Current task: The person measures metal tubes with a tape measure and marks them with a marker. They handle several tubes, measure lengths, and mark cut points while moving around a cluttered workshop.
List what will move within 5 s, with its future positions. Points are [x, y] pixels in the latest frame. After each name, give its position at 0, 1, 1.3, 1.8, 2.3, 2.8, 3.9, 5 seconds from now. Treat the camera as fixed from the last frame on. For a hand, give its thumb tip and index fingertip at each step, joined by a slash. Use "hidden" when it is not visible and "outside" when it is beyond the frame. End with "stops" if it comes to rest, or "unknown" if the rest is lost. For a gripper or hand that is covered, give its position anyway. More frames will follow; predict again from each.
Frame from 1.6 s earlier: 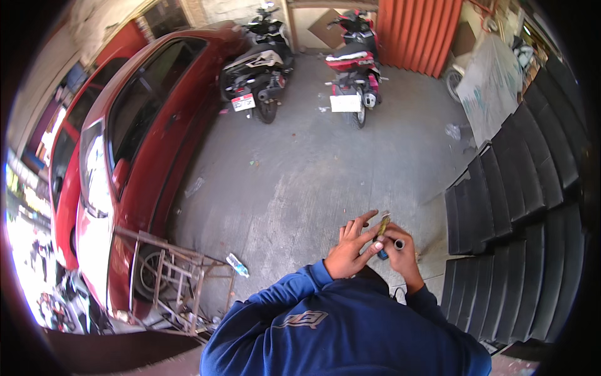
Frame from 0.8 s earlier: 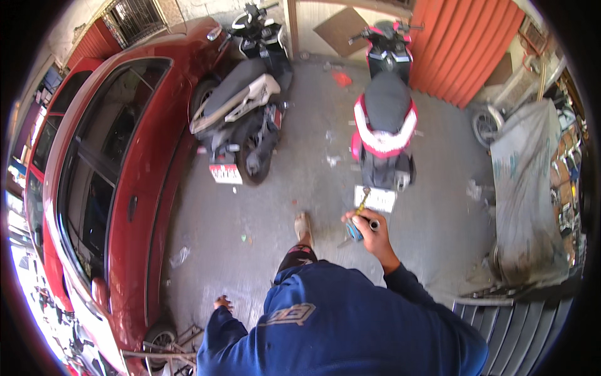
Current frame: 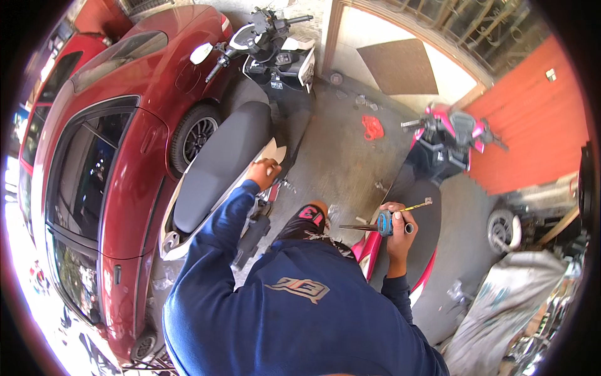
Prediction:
blue and black tape measure: [385, 223] [373, 76] [368, 73] [360, 63] [360, 66] [362, 72] [367, 73] [242, 316]
straight steel tube: [372, 227] [370, 86] [367, 82] [360, 76] [359, 76] [359, 84] [361, 88] [230, 310]
white marker with black cap: hidden hidden hidden hidden hidden hidden [256, 80] [239, 344]
left hand: [280, 168]/[276, 167] [252, 77]/[248, 78] [254, 74]/[250, 76] [257, 67]/[255, 67] [268, 68]/[268, 68] [267, 74]/[267, 74] [259, 86]/[257, 85] [247, 341]/[240, 338]
right hand: [396, 220]/[389, 218] [374, 67]/[373, 74] [368, 63]/[367, 70] [357, 53]/[357, 62] [358, 56]/[358, 63] [361, 62]/[361, 69] [367, 63]/[364, 67] [222, 324]/[226, 319]

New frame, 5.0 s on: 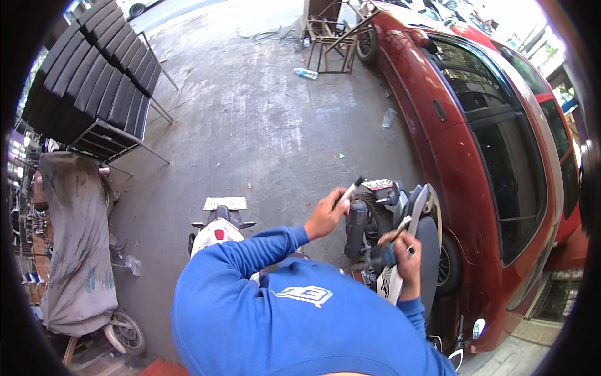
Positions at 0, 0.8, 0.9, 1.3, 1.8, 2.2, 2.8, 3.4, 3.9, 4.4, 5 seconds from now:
blue and black tape measure: [380, 256] [310, 40] [295, 33] outside outside outside [172, 4] [135, 25] [107, 48] [82, 72] [61, 102]
straight steel tube: [394, 258] [314, 33] [300, 28] outside outside outside [174, 1] [136, 23] [110, 46] [83, 71] [64, 96]
white marker with black cap: [349, 192] [311, 26] [292, 20] outside outside outside [171, 2] [133, 26] [107, 48] [81, 74] [62, 98]
left hand: [345, 203]/[350, 198] [301, 36]/[300, 23] [289, 27]/[285, 19] outside outside outside [170, 3]/[171, 4] [133, 25]/[132, 29] [98, 59]/[97, 61] [74, 84]/[75, 84] [60, 105]/[61, 104]
right hand: [395, 241]/[387, 234] [300, 32]/[299, 36] [289, 26]/[287, 30] outside outside outside [171, 4]/[171, 4] [136, 24]/[133, 26] [108, 47]/[108, 51] [83, 71]/[83, 74] [62, 98]/[63, 99]

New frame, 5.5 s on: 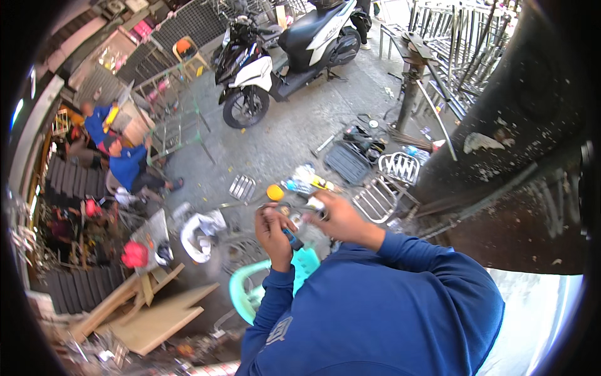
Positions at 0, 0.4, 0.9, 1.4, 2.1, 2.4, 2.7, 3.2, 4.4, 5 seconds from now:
blue and black tape measure: [291, 238] [261, 124] [229, 54] [240, 22] [245, 20] [244, 20] [244, 21] [242, 18] [243, 17] [243, 22]
straight steel tube: [321, 215] [284, 117] [276, 61] [278, 55] [272, 35] [267, 35] [266, 34] [263, 25] [272, 33] [276, 25]
white marker with black cap: [313, 202] [274, 114] [278, 53] [288, 45] [276, 30] [269, 29] [268, 29] [264, 18] [276, 26] [283, 18]
left hand: [270, 213]/[277, 209] [265, 126]/[267, 126] [230, 55]/[231, 55] [241, 25]/[243, 25] [245, 21]/[249, 25] [244, 20]/[250, 25] [246, 20]/[250, 24] [246, 19]/[244, 19] [244, 18]/[245, 21] [254, 18]/[255, 21]
right hand: [304, 221]/[308, 203] [270, 122]/[271, 116] [269, 60]/[272, 61] [277, 48]/[279, 53] [266, 32]/[271, 36] [260, 31]/[265, 36] [259, 31]/[264, 34] [256, 23]/[261, 24] [266, 29]/[271, 31] [268, 18]/[277, 25]

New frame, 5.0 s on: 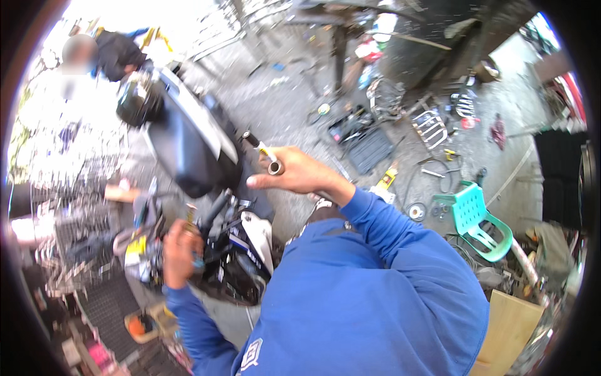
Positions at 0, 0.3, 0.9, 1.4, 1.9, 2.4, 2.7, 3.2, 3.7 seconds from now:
blue and black tape measure: [195, 256] [317, 195] [341, 93] [324, 38] [332, 31] stops
straight steel tube: [280, 171] [327, 164] [318, 43] [355, 44] [357, 34] [340, 13] stops
white marker with black cap: [260, 149] [330, 78] [372, 84] [364, 73] [359, 57] [343, 23] stops
left hand: [191, 229]/[197, 228] [314, 179]/[321, 174] [327, 54]/[334, 55] [320, 19]/[325, 22] [326, 12]/[330, 17] [327, 17]/[332, 21] stops
right hand: [251, 187]/[264, 171] [286, 134]/[317, 137] [355, 79]/[360, 76] [343, 68]/[353, 77] [341, 54]/[348, 64] [320, 22]/[336, 27] [321, 21]/[335, 23] stops

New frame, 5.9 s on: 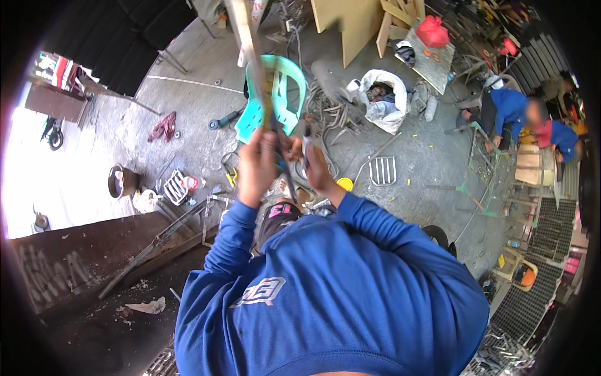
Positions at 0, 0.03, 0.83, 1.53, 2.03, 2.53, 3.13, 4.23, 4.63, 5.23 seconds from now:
blue and black tape measure: [279, 160] [256, 156] [213, 209] [238, 177] [243, 181] [246, 211] [246, 208] [240, 197] [242, 192] [244, 194]
straight steel tube: [263, 103] [241, 108] [205, 190] [268, 186] [264, 175] [258, 170] stops
white marker with black cap: [306, 146] [295, 137] [186, 120] [213, 225] [212, 204] [217, 204] [224, 205] [233, 206] [238, 203] [235, 199]
left hand: [273, 141]/[279, 139] [247, 128]/[256, 128] [204, 193]/[211, 194] [234, 172]/[239, 174] [238, 174]/[239, 175] [243, 219]/[245, 221] [242, 215]/[242, 215] [243, 213]/[241, 214] [246, 208]/[241, 210] [246, 208]/[242, 206]
right hand: [315, 144]/[303, 161] [304, 129]/[289, 149] [182, 122]/[186, 123] [216, 219]/[217, 220] [207, 209]/[211, 214] [225, 217]/[229, 219] [209, 214]/[214, 208] [213, 205]/[217, 201] [223, 194]/[225, 192] [227, 195]/[227, 194]

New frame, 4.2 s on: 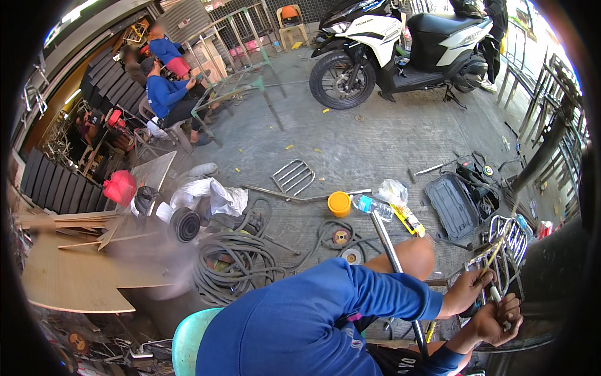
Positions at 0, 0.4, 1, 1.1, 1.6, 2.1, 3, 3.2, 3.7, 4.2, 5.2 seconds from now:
blue and black tape measure: [470, 305] [464, 307] [464, 303] [461, 308] [462, 309] [461, 316] [461, 309] [459, 313] [458, 312] [453, 315] [455, 324]
white marker with black cap: [497, 296] [491, 294] [492, 301] [487, 299] [488, 297] [488, 307] [487, 302] [488, 306] [482, 304] [477, 303] [500, 372]
left hand: [491, 275]/[491, 279] [485, 278]/[488, 283] [485, 278]/[483, 287] [485, 278]/[484, 289] [482, 280]/[481, 288] [487, 293]/[481, 299] [483, 301]/[474, 296] [489, 287]/[466, 306] [488, 276]/[474, 297] [485, 278]/[474, 299] [494, 316]/[469, 329]
right hand: [519, 320]/[506, 323] [503, 323]/[494, 326] [496, 318]/[490, 322] [503, 325]/[492, 328] [497, 325]/[490, 329] [507, 336]/[496, 338] [514, 318]/[504, 323] [518, 327]/[503, 332] [509, 327]/[496, 330] [507, 327]/[492, 332] [505, 375]/[512, 357]

